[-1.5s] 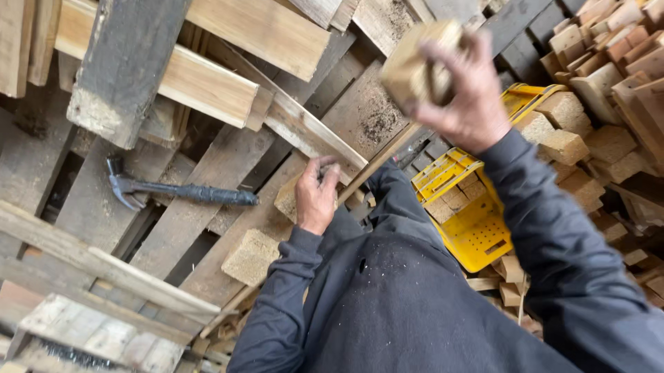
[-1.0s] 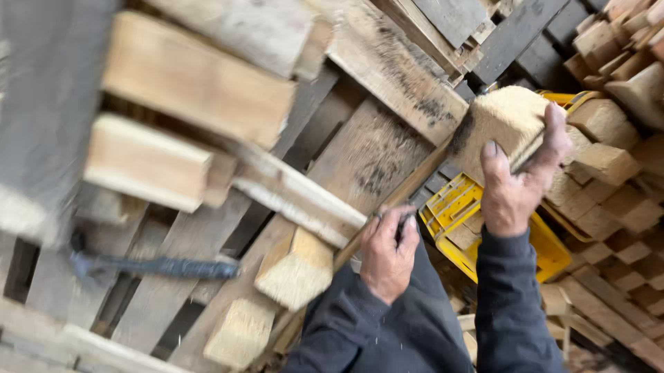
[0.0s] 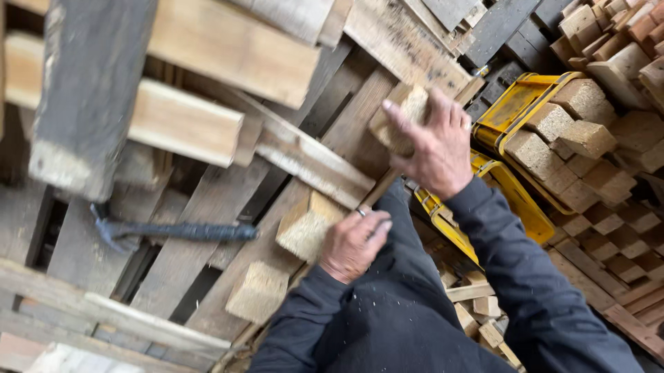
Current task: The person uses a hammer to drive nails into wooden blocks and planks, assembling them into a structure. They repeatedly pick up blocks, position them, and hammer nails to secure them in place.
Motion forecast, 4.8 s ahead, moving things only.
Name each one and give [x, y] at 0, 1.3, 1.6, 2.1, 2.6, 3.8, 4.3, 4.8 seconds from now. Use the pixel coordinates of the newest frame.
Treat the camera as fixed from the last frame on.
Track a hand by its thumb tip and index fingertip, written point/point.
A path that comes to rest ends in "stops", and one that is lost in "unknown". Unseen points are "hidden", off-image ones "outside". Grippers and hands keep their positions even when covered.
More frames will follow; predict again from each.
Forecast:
pale chipboard block: [400, 118] [406, 102] stops
pale chipboard block: [257, 292] [283, 261] [275, 265] hidden hidden [255, 274] stops
weathered grey plank: [91, 88] [91, 88] [91, 88] outside [205, 133] [371, 223] [361, 198] [373, 199]
left hand: [386, 226]/[385, 216] [301, 283]/[257, 252] [302, 284]/[236, 255] [83, 125]/[118, 131] [250, 261]/[218, 259] [322, 261]/[307, 232] [310, 239]/[281, 214] [381, 221]/[353, 178]
right hand: [392, 161]/[380, 107] [327, 239]/[324, 199] [404, 190]/[401, 171] [206, 83]/[201, 60] [335, 72]/[309, 71] [328, 201]/[343, 180] [459, 163]/[472, 146] [471, 207]/[465, 194]

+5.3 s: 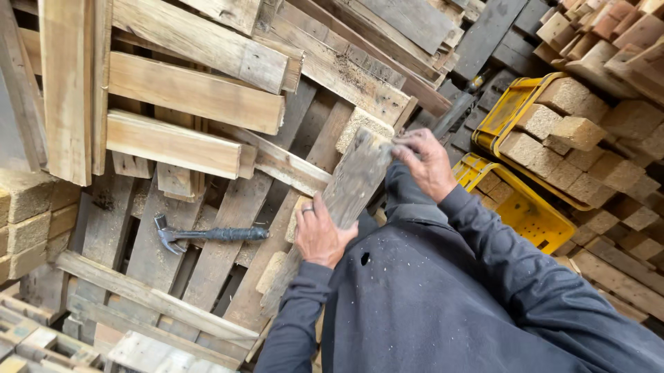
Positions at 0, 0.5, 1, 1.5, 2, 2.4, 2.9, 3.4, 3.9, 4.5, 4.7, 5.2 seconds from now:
weathered grey plank: [332, 212] [328, 209] [330, 202] [325, 208] [319, 210] [321, 215] [313, 214] stops
claw hammer with dark handle: [205, 234] [205, 234] [205, 234] [205, 234] [205, 234] [205, 234] [205, 234] [201, 218] [176, 240] [440, 215] [428, 200] [440, 208]
small steel nails: hidden hidden hidden hidden hidden hidden [282, 205] [227, 258] [249, 270] [359, 139] [360, 135] [373, 134]
left hand: [356, 223]/[316, 192] [363, 215]/[316, 180] [386, 176]/[337, 142] [385, 170]/[336, 142] [385, 167]/[340, 137] [398, 158]/[342, 123] [265, 196]/[265, 187] [212, 257]/[222, 251] [246, 270]/[252, 264] [375, 141]/[373, 132] [372, 137]/[368, 130] [382, 136]/[381, 128]
right hand: [397, 153]/[396, 143] [393, 159]/[393, 134] [368, 178]/[386, 128] [366, 180]/[384, 131] [371, 173]/[386, 126] [379, 167]/[390, 117] [338, 140]/[333, 135] [255, 215]/[246, 198] [237, 244]/[242, 225] [428, 243]/[427, 248] [420, 230]/[418, 228] [428, 242]/[428, 239]

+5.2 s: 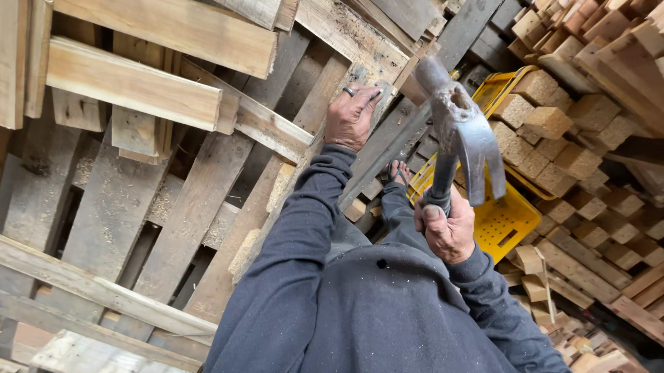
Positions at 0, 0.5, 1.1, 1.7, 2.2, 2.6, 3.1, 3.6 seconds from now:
claw hammer with dark handle: [448, 161] [565, 249] [541, 144] [418, 151] [414, 144] [379, 156] [214, 219] [150, 213]
left hand: [378, 98]/[378, 89] [338, 90]/[324, 57] [343, 89]/[324, 53] [339, 83]/[321, 49] [337, 78]/[317, 41] [296, 128]/[262, 115] [192, 313]/[185, 315] [143, 354]/[127, 362]
right hand: [429, 204]/[426, 204] [501, 242]/[480, 202] [460, 168]/[449, 178] [420, 165]/[421, 182] [415, 165]/[421, 183] [398, 178]/[403, 188] [263, 209]/[275, 203] [194, 196]/[192, 170]

